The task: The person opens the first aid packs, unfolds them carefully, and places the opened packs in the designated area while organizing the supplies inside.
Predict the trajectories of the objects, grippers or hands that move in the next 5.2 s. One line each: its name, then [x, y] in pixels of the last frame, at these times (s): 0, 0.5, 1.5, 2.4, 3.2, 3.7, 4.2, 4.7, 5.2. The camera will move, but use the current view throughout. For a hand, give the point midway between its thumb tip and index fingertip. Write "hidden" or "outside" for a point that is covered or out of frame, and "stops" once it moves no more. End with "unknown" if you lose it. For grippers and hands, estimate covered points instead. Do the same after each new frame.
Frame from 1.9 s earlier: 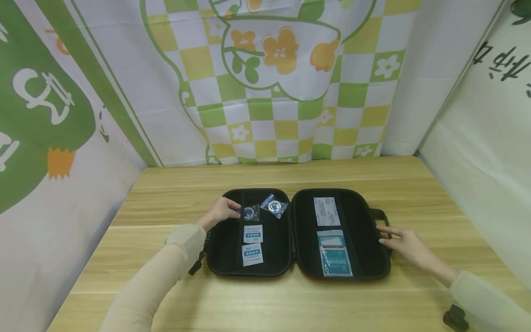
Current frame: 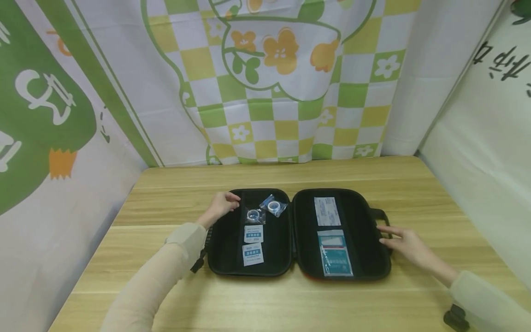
tape roll in clear wrapper: [274, 207] [274, 207] [274, 207] [273, 208] [271, 202] [268, 201] [258, 197] [241, 194] [230, 195]
left hand: [245, 202] [253, 198] [277, 206] [279, 207] [276, 202] [273, 201] [263, 196] [247, 194] [235, 195]

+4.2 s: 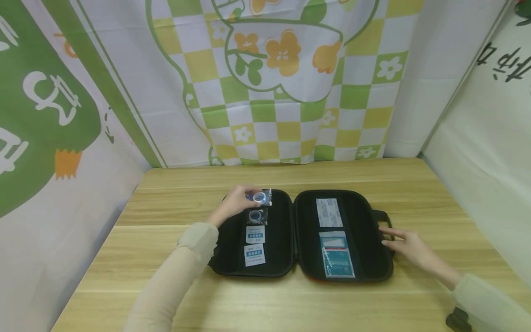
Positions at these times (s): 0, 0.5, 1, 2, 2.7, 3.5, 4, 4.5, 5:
tape roll in clear wrapper: [260, 197] [244, 195] [232, 196] [229, 200] [234, 202] [239, 203] [241, 203] stops
left hand: [265, 197] [249, 195] [237, 195] [233, 200] [238, 202] [242, 202] stops

